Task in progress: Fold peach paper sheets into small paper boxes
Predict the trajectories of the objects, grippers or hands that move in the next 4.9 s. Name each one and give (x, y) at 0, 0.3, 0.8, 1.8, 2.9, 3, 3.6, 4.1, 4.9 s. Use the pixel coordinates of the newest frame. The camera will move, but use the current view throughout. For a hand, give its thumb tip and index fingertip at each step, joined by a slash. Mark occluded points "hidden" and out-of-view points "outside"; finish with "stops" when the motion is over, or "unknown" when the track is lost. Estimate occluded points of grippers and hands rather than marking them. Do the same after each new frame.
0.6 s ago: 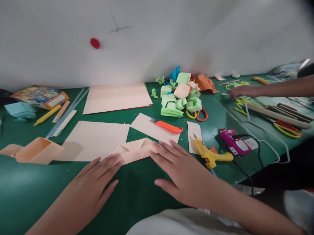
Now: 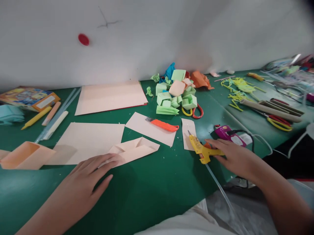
yellow hot glue gun: (203, 150) (206, 140) (206, 149) (201, 143) stops
left hand: (112, 178)/(120, 159) (111, 176)/(119, 158) (111, 173)/(119, 158) (111, 171)/(118, 157) (111, 171)/(118, 157) (111, 172)/(118, 157) (111, 173)/(119, 157) (111, 173)/(118, 158) (115, 168)/(120, 161)
right hand: (217, 154)/(204, 141) (217, 149)/(209, 138) (217, 155)/(207, 142) (211, 148)/(207, 144) (213, 150)/(204, 140) (213, 150)/(204, 140) (213, 150)/(205, 141) (213, 150)/(206, 143) (208, 147)/(198, 138)

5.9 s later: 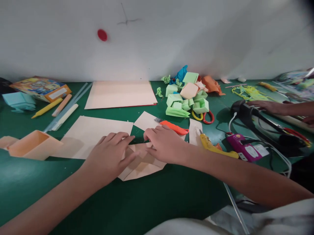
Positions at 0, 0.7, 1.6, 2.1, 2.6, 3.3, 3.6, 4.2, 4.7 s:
creased peach paper: (141, 161) (146, 183) (142, 181) (144, 175) (155, 165) (151, 173) (152, 177) (153, 177) (160, 160)
left hand: (137, 151)/(134, 140) (138, 167)/(140, 172) (119, 199)/(126, 171) (124, 170)/(140, 157) (138, 144)/(135, 146) (146, 140)/(135, 148) (150, 145)/(139, 154) (149, 145)/(150, 150) (152, 147)/(146, 128)
right hand: (147, 147)/(146, 141) (156, 172)/(154, 173) (179, 196)/(166, 176) (151, 170)/(145, 162) (158, 149)/(156, 151) (158, 151)/(154, 154) (158, 153)/(154, 155) (152, 154)/(149, 157) (168, 143)/(166, 143)

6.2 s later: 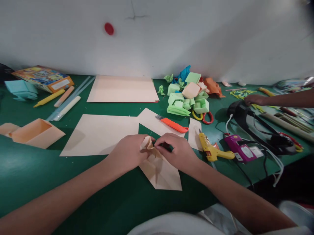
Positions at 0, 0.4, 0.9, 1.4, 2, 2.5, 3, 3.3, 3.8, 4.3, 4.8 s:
creased peach paper: (158, 165) (154, 163) (157, 166) (156, 171) (161, 171) (162, 171) (162, 161) (160, 158) (162, 167) (164, 170) (161, 174)
left hand: (150, 149)/(152, 150) (151, 143)/(152, 143) (155, 145)/(153, 148) (155, 146)/(154, 150) (153, 145)/(154, 147) (153, 146)/(153, 145) (151, 142)/(148, 138) (150, 137)/(148, 139) (152, 141)/(144, 147) (156, 152)/(156, 152) (156, 150)/(151, 157)
right hand: (158, 146)/(156, 147) (158, 145)/(157, 145) (157, 145)/(158, 133) (160, 147)/(163, 150) (159, 148)/(172, 151) (160, 149)/(169, 151) (164, 142)/(170, 146) (164, 142)/(171, 146) (164, 146)/(171, 149) (164, 146)/(170, 149) (164, 151)/(169, 151)

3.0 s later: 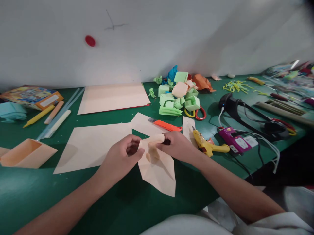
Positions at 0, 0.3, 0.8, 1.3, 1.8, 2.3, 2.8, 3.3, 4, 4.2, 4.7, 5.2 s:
creased peach paper: (157, 165) (155, 162) (157, 171) (160, 174) (157, 178) (160, 177) (159, 178) (158, 180) (155, 184) (153, 185) (148, 189) (155, 182)
left hand: (144, 148)/(141, 144) (142, 142)/(141, 145) (145, 146)/(138, 154) (150, 157)/(151, 157) (150, 155)/(146, 163) (150, 157)/(145, 160) (147, 158)/(147, 158) (147, 158)/(145, 159) (142, 159)/(141, 164) (141, 157)/(140, 163) (140, 161)/(137, 167) (142, 156)/(138, 167)
right hand: (158, 145)/(164, 149) (158, 145)/(165, 148) (159, 149)/(165, 151) (159, 149)/(164, 152) (159, 155)/(163, 154) (157, 158)/(157, 157) (157, 158)/(158, 158) (157, 157)/(157, 157) (155, 159)/(155, 158) (153, 159)/(154, 157) (153, 161)/(156, 162) (156, 158)/(157, 157)

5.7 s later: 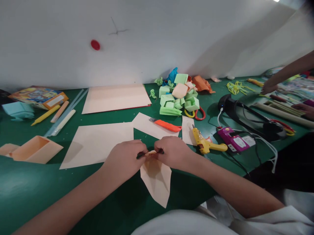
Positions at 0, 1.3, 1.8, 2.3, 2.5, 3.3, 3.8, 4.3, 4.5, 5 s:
creased peach paper: (156, 177) (156, 180) (155, 181) (158, 180) (158, 180) (156, 180) (161, 182) (162, 179) (163, 178) (161, 183)
left hand: (145, 153)/(143, 158) (146, 157)/(145, 159) (146, 156)/(146, 161) (153, 156)/(151, 160) (154, 158)/(149, 163) (145, 156)/(143, 159) (149, 161)/(151, 162) (147, 160)/(146, 159) (148, 159)/(145, 164) (146, 160)/(145, 167)
right hand: (156, 153)/(159, 155) (154, 158)/(153, 154) (158, 157)/(154, 157) (159, 154)/(159, 157) (159, 154)/(159, 156) (158, 156)/(156, 155) (161, 157)/(154, 162) (157, 157)/(153, 154) (157, 157)/(155, 156) (158, 157)/(155, 160)

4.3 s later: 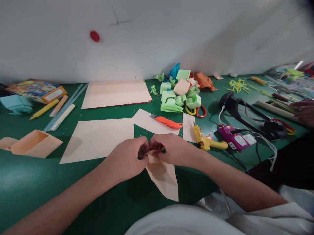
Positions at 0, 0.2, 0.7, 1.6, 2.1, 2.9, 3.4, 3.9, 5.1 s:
creased peach paper: (162, 175) (163, 173) (160, 178) (160, 172) (160, 165) (153, 159) (153, 154) (158, 145) (155, 141)
left hand: (147, 156)/(146, 155) (148, 155)/(145, 160) (146, 156)/(145, 163) (148, 147)/(139, 159) (149, 156)/(139, 160) (141, 146)/(136, 157) (139, 143)/(137, 152) (146, 139)/(139, 151) (148, 139)/(145, 160)
right hand: (157, 153)/(153, 150) (157, 153)/(155, 153) (158, 154)/(155, 157) (152, 150)/(150, 139) (159, 159)/(155, 147) (157, 153)/(151, 150) (166, 152)/(150, 147) (172, 140)/(162, 138) (171, 130)/(161, 130)

